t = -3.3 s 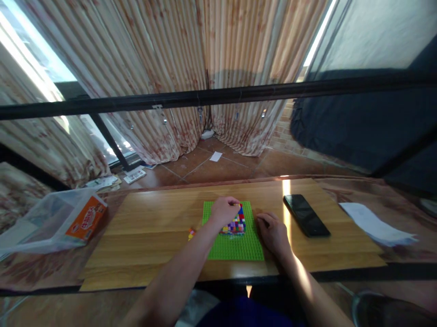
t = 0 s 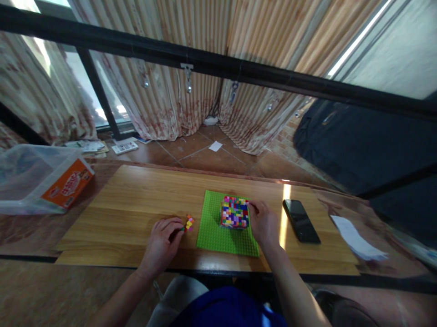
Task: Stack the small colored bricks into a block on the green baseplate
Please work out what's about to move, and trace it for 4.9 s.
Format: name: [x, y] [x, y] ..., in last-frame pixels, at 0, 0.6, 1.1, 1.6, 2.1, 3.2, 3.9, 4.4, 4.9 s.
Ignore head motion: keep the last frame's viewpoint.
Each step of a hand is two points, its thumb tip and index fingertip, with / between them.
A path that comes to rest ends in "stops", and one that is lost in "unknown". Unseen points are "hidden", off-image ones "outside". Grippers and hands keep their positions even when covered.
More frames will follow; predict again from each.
small green brick: hidden [184, 229] [184, 230] [185, 229] [189, 226] [235, 200] [237, 205] stops
left hand: [182, 230]/[184, 229] [182, 230]/[185, 228] [182, 231]/[184, 229] [183, 232]/[185, 230] [195, 226]/[198, 224] [231, 204]/[236, 202] [234, 204]/[237, 203] [234, 205]/[237, 197] [235, 206]/[237, 198]
right hand: [250, 204]/[246, 204] [250, 202]/[248, 200] [247, 198]/[243, 202] [248, 199]/[243, 202] [270, 222]/[266, 221] [268, 225]/[263, 223] stops

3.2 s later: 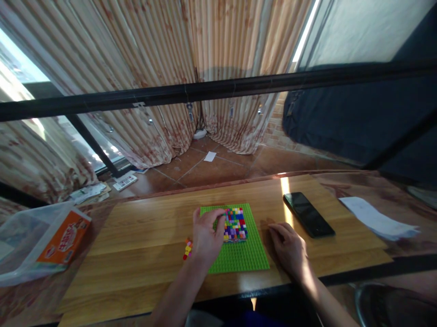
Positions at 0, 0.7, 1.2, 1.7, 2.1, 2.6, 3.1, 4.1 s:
small orange brick: hidden [189, 241] [189, 241] [189, 241] [189, 241] [187, 242] [186, 243] [226, 212]
left hand: [223, 219]/[228, 215] [229, 217]/[232, 214] [230, 218]/[231, 208] [231, 218]/[232, 209] [232, 218]/[231, 207] [180, 242]/[189, 234] [185, 243]/[191, 244] [226, 217]/[229, 216]

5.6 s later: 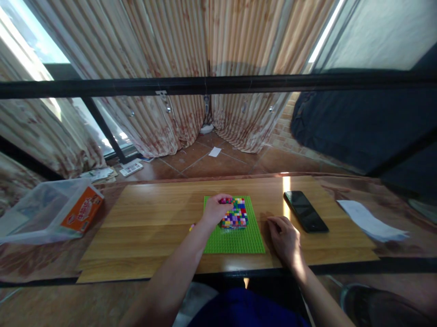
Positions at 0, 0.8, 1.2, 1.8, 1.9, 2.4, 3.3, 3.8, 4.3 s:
small red brick: hidden [188, 237] [188, 234] [216, 207] [221, 205] [230, 200] stops
left hand: [232, 208]/[232, 199] [188, 241]/[191, 239] [188, 234]/[192, 236] [214, 211]/[218, 210] [219, 208]/[225, 207] [229, 204]/[233, 205] [225, 202]/[227, 197] [229, 201]/[231, 198] [230, 201]/[232, 200]

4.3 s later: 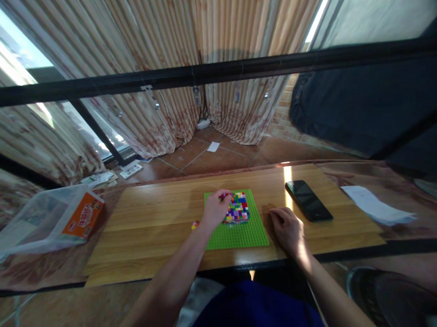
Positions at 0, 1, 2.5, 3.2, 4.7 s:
small magenta brick: [197, 223] [194, 224] [193, 221] [221, 198] [223, 196]
left hand: [230, 196]/[233, 194] [195, 233]/[200, 233] [191, 220]/[193, 221] [219, 202]/[223, 202] [222, 196]/[222, 191]

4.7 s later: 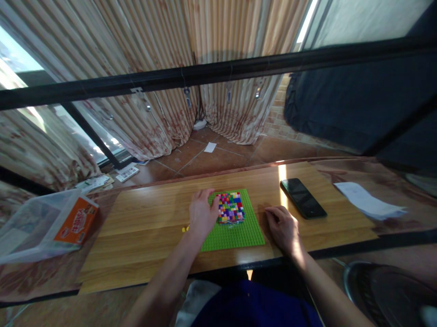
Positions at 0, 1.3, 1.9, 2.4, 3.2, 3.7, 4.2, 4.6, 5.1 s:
small yellow brick: [184, 230] hidden [180, 231] [207, 206] [220, 197] [220, 197] [220, 197] hidden hidden
left hand: [218, 197]/[217, 192] [198, 207]/[200, 200] [181, 231]/[187, 229] [206, 208]/[209, 208] [218, 201]/[222, 199] [219, 199]/[220, 195] [220, 198]/[223, 195] [212, 197]/[213, 192] [186, 232]/[189, 228]

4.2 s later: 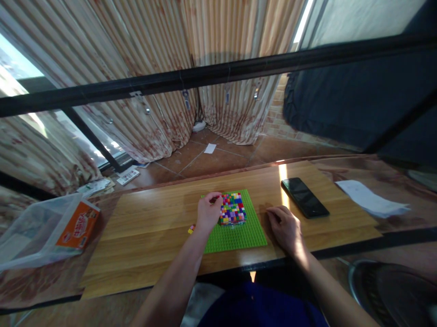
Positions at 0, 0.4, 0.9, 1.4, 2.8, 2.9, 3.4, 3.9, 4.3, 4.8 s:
small yellow brick: [190, 231] [190, 231] [190, 231] [190, 226] [237, 196] [237, 196] [234, 196] [235, 196] [236, 195] hidden
left hand: [221, 200]/[223, 196] [212, 198]/[214, 194] [188, 235]/[190, 230] [192, 229]/[194, 225] [238, 199]/[242, 201] [237, 199]/[242, 200] [232, 201]/[237, 194] [234, 196]/[237, 193] [234, 196]/[237, 194] [212, 200]/[214, 194]

